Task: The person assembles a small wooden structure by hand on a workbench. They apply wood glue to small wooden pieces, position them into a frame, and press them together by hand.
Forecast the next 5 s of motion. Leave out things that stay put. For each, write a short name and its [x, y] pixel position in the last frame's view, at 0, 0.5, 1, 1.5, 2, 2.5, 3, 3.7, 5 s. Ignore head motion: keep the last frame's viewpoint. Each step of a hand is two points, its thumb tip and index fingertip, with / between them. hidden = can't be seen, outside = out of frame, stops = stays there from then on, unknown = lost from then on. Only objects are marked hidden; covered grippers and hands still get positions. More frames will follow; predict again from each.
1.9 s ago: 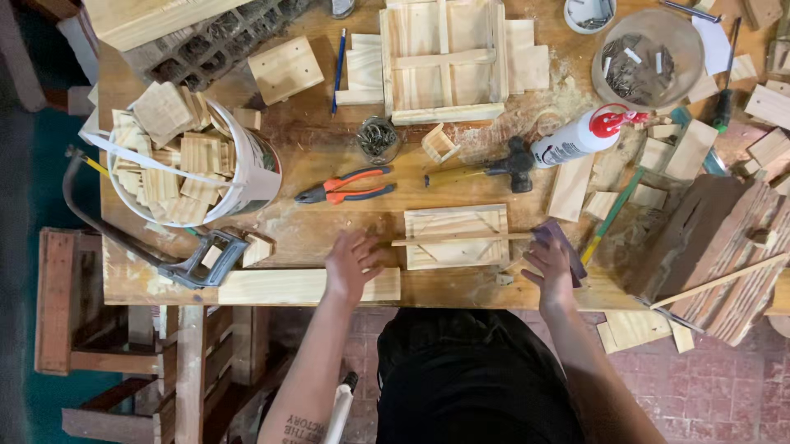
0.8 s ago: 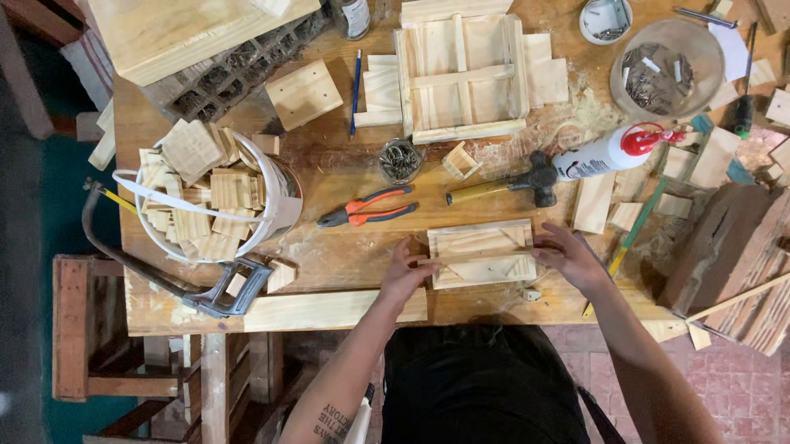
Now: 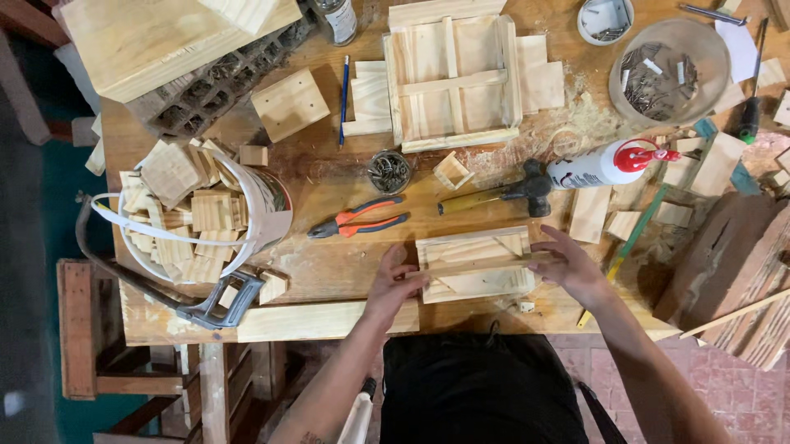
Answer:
small wooden tray with diagonal braces: [475, 264] [461, 210] [439, 85] [457, 58] [454, 69] stops
thin wooden slat: [476, 266] [464, 213] [441, 82] [460, 55] [457, 65] [457, 65] [456, 62] [459, 64] [455, 56]
left hand: [428, 278]/[398, 244] [400, 225]/[357, 187] [377, 90]/[340, 73] [400, 59]/[372, 50] [403, 63]/[377, 58] [406, 68]/[375, 62] [405, 68]/[376, 64] [404, 69]/[380, 66] [392, 93]/[373, 88]
right hand: [532, 270]/[543, 229] [535, 209]/[549, 156] [511, 66]/[531, 29] [522, 35]/[527, 11] [514, 51]/[520, 28] [514, 52]/[524, 29] [513, 47]/[523, 25] [511, 54]/[522, 35] [498, 46]/[518, 31]

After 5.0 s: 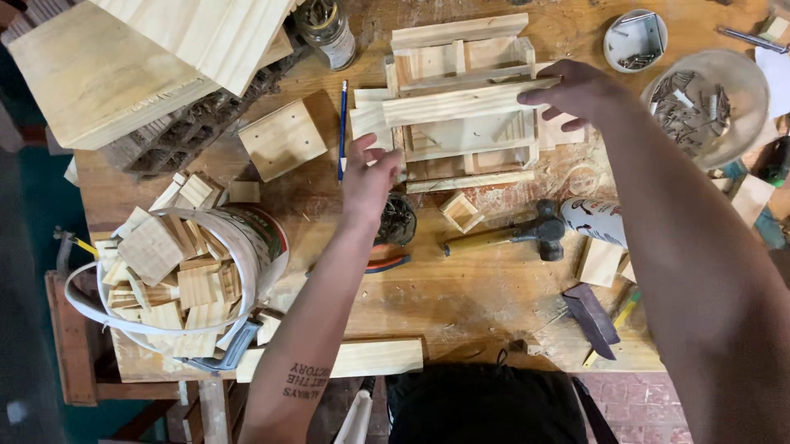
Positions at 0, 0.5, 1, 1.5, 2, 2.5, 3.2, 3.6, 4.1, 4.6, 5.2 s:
small wooden tray with diagonal braces: [467, 123] [467, 123] [471, 123] [466, 107] [467, 273] [473, 302] stops
thin wooden slat: [469, 101] [472, 102] [469, 110] [460, 82] [453, 254] [476, 304] [477, 308] stops
left hand: [398, 152]/[377, 137] [461, 176]/[447, 158] [461, 156]/[456, 140] [450, 131]/[434, 116] [443, 318]/[419, 279] [455, 322]/[442, 312] [408, 318]/[400, 303] [418, 307]/[420, 300] [428, 310]/[427, 302] [421, 309]/[425, 300] [427, 320]/[429, 295]
right hand: [519, 100]/[541, 77] [529, 94]/[533, 82] [507, 106]/[502, 94] [510, 83]/[500, 68] [533, 285]/[521, 304] [507, 324]/[498, 314] [506, 320]/[498, 308] [540, 317]/[535, 309] [543, 317]/[539, 315] [543, 316]/[538, 313] [528, 331]/[529, 309]

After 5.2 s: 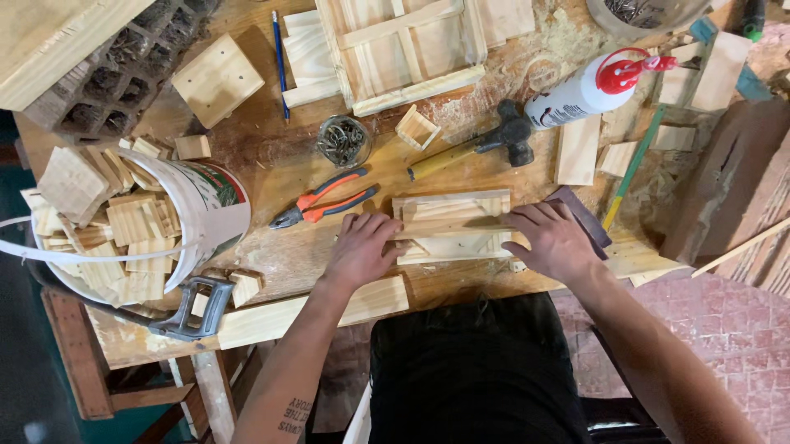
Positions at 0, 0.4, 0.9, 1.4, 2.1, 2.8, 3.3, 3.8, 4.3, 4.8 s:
thin wooden slat: [456, 229] [457, 232] [464, 237] [469, 240] [463, 234] stops
white glue bottle with red cap: [583, 92] [583, 92] [585, 95] [697, 133] [585, 340] [566, 310] stops
left hand: [401, 252]/[399, 225] [407, 248]/[408, 222] [418, 262]/[415, 244] [420, 282]/[419, 269] [494, 233]/[494, 228] [497, 235]/[498, 236] [497, 235]/[490, 240] stops
right hand: [508, 245]/[505, 221] [517, 233]/[523, 206] [548, 119]/[630, 76] [632, 147]/[685, 108] [540, 331]/[562, 295] [529, 298]/[556, 275] [527, 288]/[544, 273] [538, 286]/[544, 287] stops

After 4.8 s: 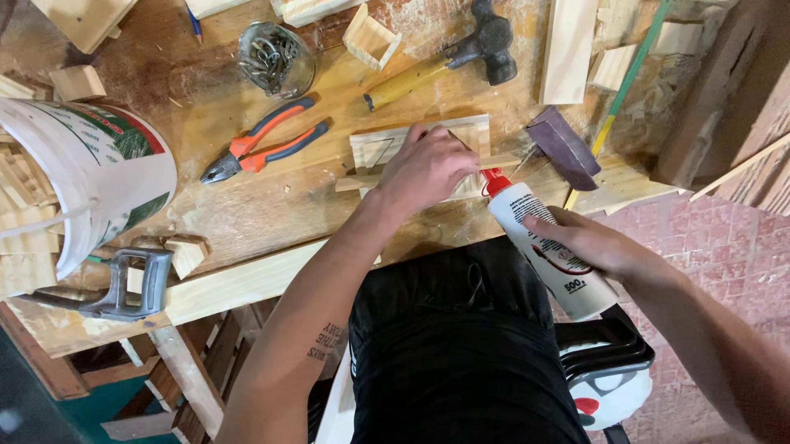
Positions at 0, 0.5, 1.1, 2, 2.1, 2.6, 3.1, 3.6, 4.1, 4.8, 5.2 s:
white glue bottle with red cap: [551, 247] [553, 248] [551, 247] [562, 249] [562, 248] [558, 246] [557, 246] [554, 247] [553, 259] [515, 261] [487, 258]
right hand: [520, 220]/[523, 226] [527, 218]/[531, 228] [523, 217]/[528, 235] [538, 219]/[528, 220] [537, 218]/[528, 224] [530, 219]/[526, 237] [528, 217]/[530, 241] [526, 218]/[525, 216] [534, 241]/[539, 242] [491, 224]/[493, 244] [471, 222]/[466, 239]

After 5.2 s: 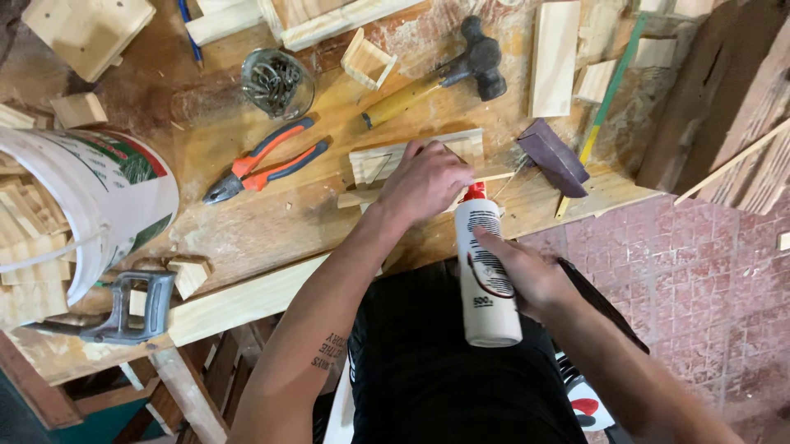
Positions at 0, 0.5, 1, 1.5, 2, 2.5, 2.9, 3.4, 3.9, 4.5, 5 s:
white glue bottle with red cap: [486, 268] [481, 270] [491, 286] [538, 294] [496, 315] [358, 331] [326, 337] [327, 311] [328, 297] stops
left hand: [468, 181]/[457, 193] [467, 181]/[457, 190] [466, 182]/[462, 189] [468, 179]/[458, 184] [352, 267]/[356, 261] [373, 350]/[356, 287] [338, 339]/[315, 296] [345, 312]/[327, 276] [349, 300]/[336, 278] [351, 287]/[343, 280] [348, 299]/[331, 265]
right hand: [469, 234]/[465, 250] [456, 226]/[464, 259] [468, 249]/[478, 269] [513, 255]/[513, 282] [470, 290]/[464, 282] [381, 325]/[382, 330] [403, 201]/[395, 176] [399, 195]/[398, 188] [396, 194]/[400, 189] [400, 193]/[403, 187] [403, 192]/[405, 187]

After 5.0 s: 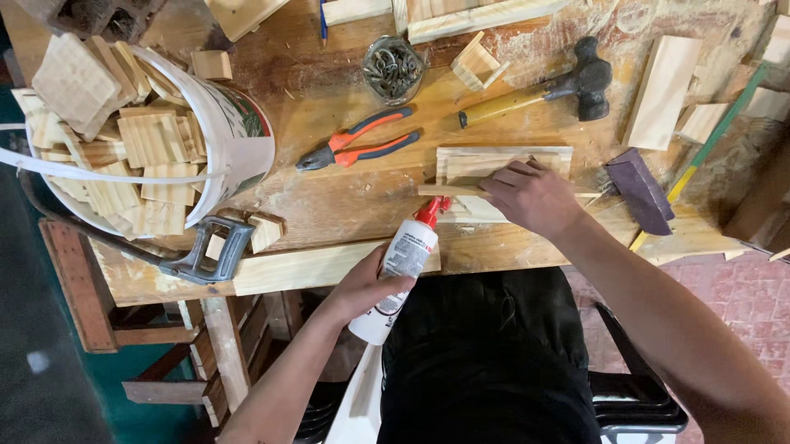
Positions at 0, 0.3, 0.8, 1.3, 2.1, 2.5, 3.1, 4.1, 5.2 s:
thin wooden slat: [510, 192] [511, 194] [512, 195] [514, 202] [527, 194] [516, 192] [516, 189] [519, 187] [521, 186]
white glue bottle with red cap: [394, 277] [390, 286] [389, 292] [428, 278] outside [679, 13] stops
left hand: [423, 280]/[403, 248] [402, 301]/[391, 252] [414, 328]/[385, 261] [463, 326]/[430, 249] [530, 208]/[528, 187] [555, 203]/[549, 197] [557, 199]/[550, 201] [560, 196]/[552, 201] [551, 203]/[553, 192]
right hand: [486, 192]/[488, 188] [488, 194]/[491, 190] [486, 199]/[486, 185] [503, 223]/[498, 176] [681, 25]/outside [685, 121]/[726, 103] [566, 231]/[559, 201] [572, 228]/[561, 201] [619, 181]/[592, 171]

